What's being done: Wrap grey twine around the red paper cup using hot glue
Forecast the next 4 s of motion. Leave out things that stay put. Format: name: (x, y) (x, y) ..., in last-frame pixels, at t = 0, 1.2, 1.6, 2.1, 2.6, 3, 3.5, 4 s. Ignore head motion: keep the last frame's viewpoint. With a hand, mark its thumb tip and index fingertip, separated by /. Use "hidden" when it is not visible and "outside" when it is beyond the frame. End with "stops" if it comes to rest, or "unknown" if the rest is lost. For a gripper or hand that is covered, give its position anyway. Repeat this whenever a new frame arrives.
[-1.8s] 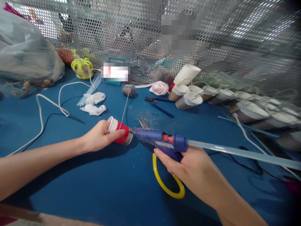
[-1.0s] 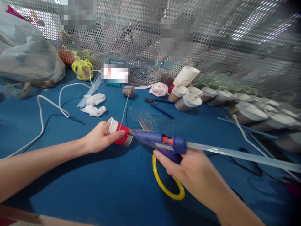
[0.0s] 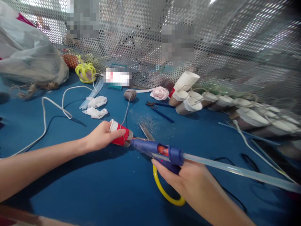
red paper cup: (121, 134) (125, 135) (124, 134) (125, 138) (127, 142) (123, 142) (126, 146) (125, 147)
blue hot glue gun: (160, 153) (176, 140) (192, 121) (178, 127) (186, 134) stops
grey twine: (127, 111) (127, 111) (127, 111) (127, 111) (131, 119) (148, 123) (143, 125) (137, 123)
left hand: (127, 131)/(128, 138) (126, 142)/(120, 149) (127, 140)/(118, 146) (126, 144)/(117, 150) (127, 150)/(120, 156) (130, 137)/(124, 144) (132, 149)/(125, 155) (127, 152)/(117, 160)
right hand: (156, 156)/(153, 159) (163, 148)/(175, 169) (181, 126)/(182, 133) (173, 125)/(171, 126) (128, 124)/(129, 125) (151, 114)/(151, 120) (145, 116)/(145, 124) (137, 123)/(138, 129)

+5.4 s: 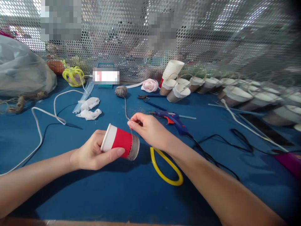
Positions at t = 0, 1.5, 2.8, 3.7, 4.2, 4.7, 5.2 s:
red paper cup: (121, 142) (112, 126) (121, 130) (120, 140) (119, 139) (115, 137) (117, 136)
blue hot glue gun: (172, 119) (172, 119) (172, 119) (172, 119) (172, 119) (171, 117) (165, 120)
grey twine: (128, 118) (123, 107) (119, 110) stops
left hand: (122, 150)/(115, 157) (117, 120)/(119, 125) (129, 125)/(127, 131) (127, 130)/(124, 137) (126, 129)/(123, 137) (121, 125)/(119, 136) (120, 128)/(116, 140)
right hand: (128, 121)/(130, 127) (123, 124)/(129, 128) (136, 113)/(123, 118) (132, 113)/(124, 120) (134, 112)/(128, 116) (171, 119)/(171, 117) (156, 131)/(152, 131)

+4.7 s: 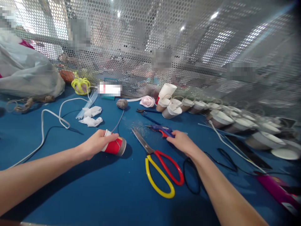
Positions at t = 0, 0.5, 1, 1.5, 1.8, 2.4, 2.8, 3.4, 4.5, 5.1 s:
blue hot glue gun: (165, 131) (159, 132) (156, 156) (153, 155) (152, 155) (153, 156) (153, 155) (150, 149) hidden (153, 155)
left hand: (121, 133)/(117, 144) (120, 136)/(114, 147) (120, 134)/(117, 147) (120, 133)/(117, 145) (120, 133)/(117, 146) (120, 135)/(118, 146) (119, 135)/(116, 148) (120, 136)/(112, 150) (119, 136)/(117, 149) (120, 135)/(114, 149)
right hand: (164, 133)/(165, 131) (151, 141)/(148, 142) (147, 164)/(147, 164) (145, 158)/(145, 161) (144, 159)/(145, 164) (144, 159)/(145, 163) (143, 160)/(145, 161) (143, 158)/(140, 160) unknown

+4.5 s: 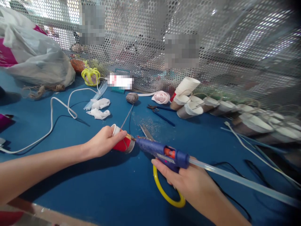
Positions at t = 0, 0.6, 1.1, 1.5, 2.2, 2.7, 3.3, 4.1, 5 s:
blue hot glue gun: hidden (165, 158) (164, 163) (165, 157) (161, 149) (164, 158) (166, 154) (165, 146) (182, 134)
left hand: (127, 132)/(123, 146) (127, 131)/(120, 146) (127, 131)/(124, 146) (127, 132)/(120, 146) (126, 136)/(123, 148) (126, 131)/(120, 144) (126, 133)/(124, 145) (125, 141)/(120, 152) (125, 144)/(116, 155)

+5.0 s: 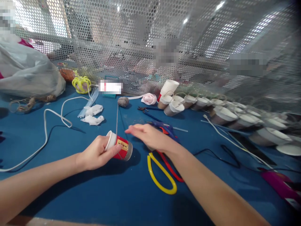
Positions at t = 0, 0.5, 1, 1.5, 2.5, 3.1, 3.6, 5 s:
red paper cup: (119, 147) (118, 144) (121, 151) (120, 152) (119, 150) (113, 137) stops
grey twine: (117, 118) (138, 124) (136, 125) (131, 125) (124, 128) (118, 117) stops
left hand: (120, 146)/(114, 157) (122, 134)/(117, 147) (125, 143)/(119, 156) (122, 149)/(114, 163) (119, 148)/(114, 162) (115, 124)/(116, 133) stops

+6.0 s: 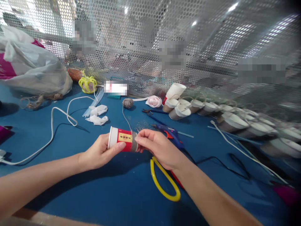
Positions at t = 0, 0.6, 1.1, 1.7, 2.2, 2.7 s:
blue hot glue gun: (171, 134) (171, 134) (172, 130) (173, 126) (166, 145) (160, 154)
left hand: (126, 142)/(133, 143) (133, 144)/(131, 146) (130, 137)/(128, 145) (125, 138)/(125, 147) stops
right hand: (135, 137)/(138, 142) (139, 133)/(129, 135) (148, 118)/(141, 122) (171, 134)/(173, 133) (156, 153)/(155, 156) (152, 161)/(153, 166)

